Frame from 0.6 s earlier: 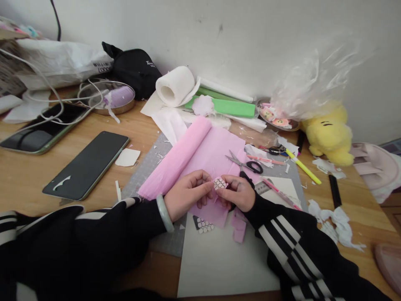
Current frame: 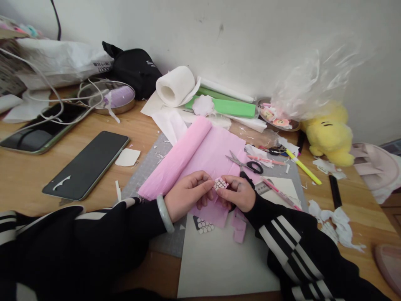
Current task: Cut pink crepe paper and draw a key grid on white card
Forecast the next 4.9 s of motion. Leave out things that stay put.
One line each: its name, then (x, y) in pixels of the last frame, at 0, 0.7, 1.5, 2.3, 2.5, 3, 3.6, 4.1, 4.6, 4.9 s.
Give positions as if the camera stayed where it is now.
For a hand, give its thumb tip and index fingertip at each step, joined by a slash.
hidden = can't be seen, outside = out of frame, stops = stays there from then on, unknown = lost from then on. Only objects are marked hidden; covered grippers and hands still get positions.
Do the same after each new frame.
right hand: (214, 191)/(219, 192) (213, 190)/(220, 192) (215, 186)/(219, 189) (215, 185)/(220, 187) (215, 187)/(221, 189) (214, 187)/(221, 188) (216, 185)/(223, 188) stops

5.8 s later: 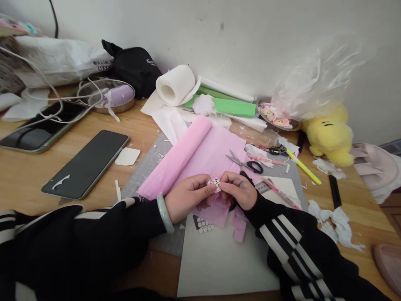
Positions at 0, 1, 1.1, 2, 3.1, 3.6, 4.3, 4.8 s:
small pink square with white key grid: (214, 184) (215, 182) (217, 181) (216, 180) (217, 178) (270, 185) (260, 200) (260, 200)
left hand: (222, 186)/(211, 195) (221, 186)/(212, 193) (217, 179)/(212, 189) (214, 183)/(216, 184) (215, 180)/(216, 188) (214, 230)/(226, 218) (205, 218)/(215, 216) (213, 194)/(212, 197)
right hand: (218, 184)/(223, 189) (217, 186)/(223, 187) (218, 186)/(224, 186) (219, 192)/(215, 195) (219, 182)/(221, 183) (270, 189)/(271, 186) (214, 224)/(220, 208) (216, 213)/(222, 208)

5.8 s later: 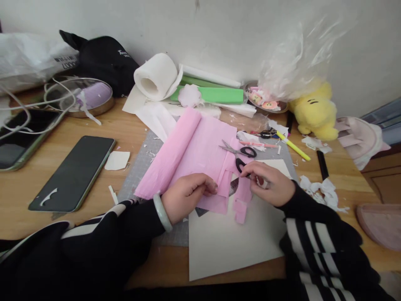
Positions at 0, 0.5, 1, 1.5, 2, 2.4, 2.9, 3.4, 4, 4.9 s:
white key grid cutout: (215, 188) (219, 190) (242, 186) (237, 191) (239, 193) (241, 194) (239, 191) (238, 192) (239, 195) (225, 172)
black-handled scissors: (239, 154) (239, 154) (239, 154) (239, 154) (239, 154) (239, 154) (239, 154) (239, 154) (239, 154) (248, 155)
left hand: (205, 186)/(215, 193) (216, 193)/(221, 193) (245, 189)/(255, 191) (235, 199)/(235, 186) (233, 198)/(235, 190) (232, 199)/(241, 191) (235, 200)/(242, 199) (234, 199)/(241, 200) (242, 199)/(236, 198) (230, 169)/(225, 176)
right hand: (251, 183)/(239, 179) (232, 204)/(231, 179) (249, 190)/(247, 186) (243, 195)/(242, 189) (242, 194)/(250, 193) (247, 184)/(254, 189) (244, 189)/(249, 197) (244, 196)/(246, 194) (245, 200)/(247, 199) (246, 164)/(250, 157)

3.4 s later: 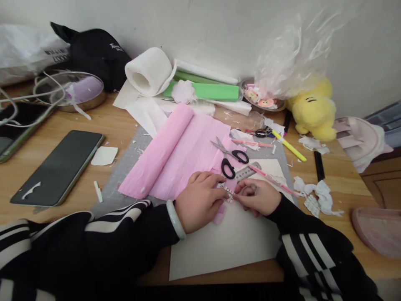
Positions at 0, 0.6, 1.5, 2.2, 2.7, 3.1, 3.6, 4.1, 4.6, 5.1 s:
white key grid cutout: (227, 191) (226, 195) (210, 170) (210, 174) (210, 174) (211, 177) (212, 176) (204, 169) (203, 168) (209, 171)
black-handled scissors: (230, 156) (230, 156) (238, 153) (223, 191) (223, 190) (223, 189) (222, 189) (222, 190) (233, 181) (250, 153)
left hand: (221, 199)/(229, 200) (229, 199)/(224, 197) (215, 167)/(211, 174) (216, 170)/(213, 184) (213, 170)/(212, 184) (218, 173)/(214, 186) (216, 172)/(213, 187) (208, 165)/(207, 178) (208, 163)/(205, 175) (215, 170)/(212, 177)
right hand: (233, 196)/(235, 194) (233, 200)/(235, 199) (235, 163)/(242, 156) (233, 195)/(218, 209) (230, 197)/(220, 209) (229, 194)/(219, 207) (224, 197)/(217, 208) (225, 192)/(223, 211) (230, 180)/(231, 198) (252, 160)/(255, 154)

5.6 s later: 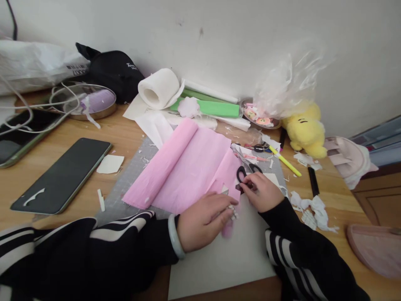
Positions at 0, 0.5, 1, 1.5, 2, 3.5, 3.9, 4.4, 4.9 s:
white key grid cutout: (232, 211) (228, 203) (227, 201) (226, 198) (229, 196) (225, 203) stops
black-handled scissors: (246, 167) (246, 167) (246, 167) (246, 167) (246, 167) (246, 167) (251, 171) (251, 171) (267, 157)
left hand: (232, 215)/(244, 216) (230, 201)/(235, 213) (218, 209)/(225, 191) (226, 210)/(226, 188) (236, 206)/(229, 190) (231, 206)/(229, 200) (228, 207)/(230, 200) (228, 207)/(232, 197) (228, 207)/(231, 195)
right hand: (241, 186)/(242, 186) (228, 205)/(232, 206) (228, 205)/(234, 205) (226, 203)/(236, 201) (230, 199)/(237, 197) (229, 201)/(239, 195) (245, 178)/(251, 178) (247, 176)/(251, 173) (268, 164)/(263, 163)

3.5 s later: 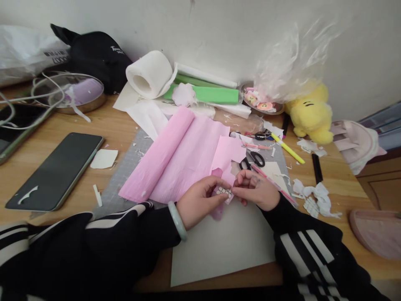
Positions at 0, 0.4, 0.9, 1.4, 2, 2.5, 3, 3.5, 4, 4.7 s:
white key grid cutout: (225, 193) (223, 194) (223, 194) (222, 195) (223, 195) (221, 193) (222, 194) (220, 189) (215, 183) (217, 189)
black-handled scissors: (252, 159) (252, 160) (252, 160) (269, 143) (271, 186) (259, 203) (250, 204) (249, 203) (242, 197) (242, 199)
left hand: (231, 196)/(229, 190) (228, 197)/(230, 190) (228, 198)/(232, 188) (228, 197)/(231, 185) (230, 199)/(232, 185) (229, 197)/(231, 179) (229, 198)/(231, 181) (226, 192)/(227, 176) (219, 183)/(221, 168) (223, 191)/(226, 173)
right hand: (229, 192)/(240, 185) (246, 167)/(252, 167) (248, 165)/(252, 161) (270, 152)/(265, 151) (291, 187)/(256, 206) (270, 205)/(257, 220) (257, 209)/(246, 220) (255, 206)/(244, 218) (255, 202)/(236, 213) (251, 203)/(239, 214)

